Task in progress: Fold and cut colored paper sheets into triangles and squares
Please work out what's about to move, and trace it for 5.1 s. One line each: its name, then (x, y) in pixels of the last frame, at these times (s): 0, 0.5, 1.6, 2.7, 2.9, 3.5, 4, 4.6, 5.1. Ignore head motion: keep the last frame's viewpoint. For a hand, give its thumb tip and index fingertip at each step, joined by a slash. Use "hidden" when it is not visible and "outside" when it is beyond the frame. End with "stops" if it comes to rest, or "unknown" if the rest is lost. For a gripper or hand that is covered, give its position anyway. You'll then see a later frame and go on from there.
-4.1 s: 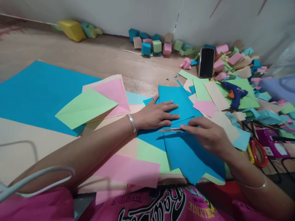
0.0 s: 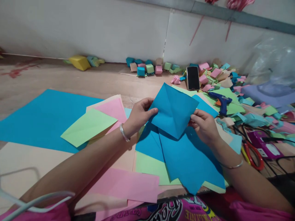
creased blue paper square: (174, 110) (167, 119) (174, 128) (175, 124) (169, 122) (168, 126) stops
metal craft knife: hidden hidden (203, 124) (211, 126) (202, 130) (200, 138) (199, 137) (198, 139) (194, 140)
left hand: (161, 110)/(160, 104) (158, 110)/(157, 105) (160, 115)/(160, 114) (160, 112)/(159, 110) (155, 109)/(157, 101) (166, 135)/(177, 132) (174, 149)/(183, 135) (175, 149)/(183, 139) unknown
right hand: (190, 116)/(191, 119) (185, 120)/(185, 118) (198, 115)/(195, 118) (227, 130)/(215, 126) (214, 130)/(206, 130) (211, 140)/(202, 137) (211, 139)/(201, 136) (213, 140)/(204, 139) (212, 144)/(199, 140)

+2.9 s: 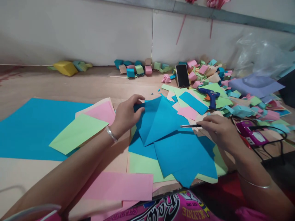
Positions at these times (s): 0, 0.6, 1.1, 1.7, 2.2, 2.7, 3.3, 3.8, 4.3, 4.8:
metal craft knife: (193, 126) (192, 134) (192, 132) (191, 134) (187, 136) (181, 136) (181, 138) (174, 141) (167, 145) (197, 117)
left hand: (145, 109)/(146, 101) (159, 133)/(169, 130) (167, 147)/(175, 132) (168, 146)/(176, 136) unknown
right hand: (204, 125)/(197, 125) (202, 134)/(194, 133) (203, 133)/(193, 131) (204, 134)/(196, 134) (203, 138)/(191, 136) (194, 138)/(183, 134) (195, 140)/(184, 136) (185, 140)/(176, 139) (178, 144)/(170, 142) (202, 130)/(195, 120)

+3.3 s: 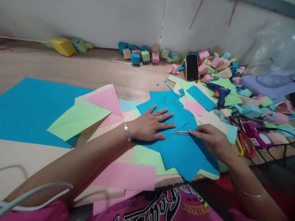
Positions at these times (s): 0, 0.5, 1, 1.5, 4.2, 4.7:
creased blue paper square: (162, 116) (162, 117) (162, 116) (163, 117) (91, 113) (17, 82)
metal craft knife: (184, 133) (178, 136) (170, 139) (204, 113) hidden hidden
stack of green, pink and peach paper squares: (87, 115) (87, 115) (87, 115) (87, 115) (99, 130) (53, 118)
right hand: (200, 136)/(188, 132) (190, 136)/(180, 134) (182, 139)/(173, 136) (209, 126)/(202, 116) (110, 108)/(116, 101) (69, 88)/(77, 85)

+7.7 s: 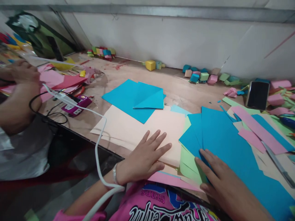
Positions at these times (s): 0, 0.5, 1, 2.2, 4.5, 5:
stack of green, pink and peach paper squares: hidden hidden hidden (143, 104) (150, 104) (150, 104)
right hand: (206, 181)/(194, 161) (206, 184)/(195, 163) (186, 144)/(177, 132) (154, 103)/(154, 103) unknown

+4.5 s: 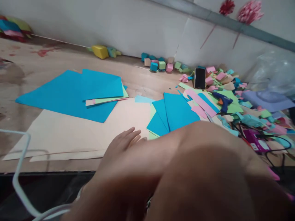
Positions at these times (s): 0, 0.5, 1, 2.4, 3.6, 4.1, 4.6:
large light green paper sheet: (152, 132) (152, 132) (162, 147) (177, 122) (171, 109) (168, 108) (170, 105)

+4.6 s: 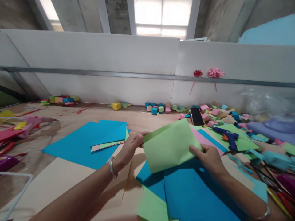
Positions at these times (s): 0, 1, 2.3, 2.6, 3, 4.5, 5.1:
creased blue paper square: (111, 132) (111, 132) (111, 133) (112, 135) (131, 124) (175, 146) (177, 148)
large light green paper sheet: (171, 146) (171, 142) (169, 175) stops
left hand: (146, 134)/(155, 136) (140, 127)/(143, 129) (120, 150)/(121, 131) (114, 140)/(117, 134) (124, 135)/(130, 129) (163, 136)/(159, 142) (162, 137)/(159, 142)
right hand: (191, 147)/(196, 156) (196, 167)/(190, 168) (171, 159)/(168, 148) (171, 159)/(168, 148) (171, 158)/(168, 147) (186, 141)/(189, 144) (186, 143)/(192, 146)

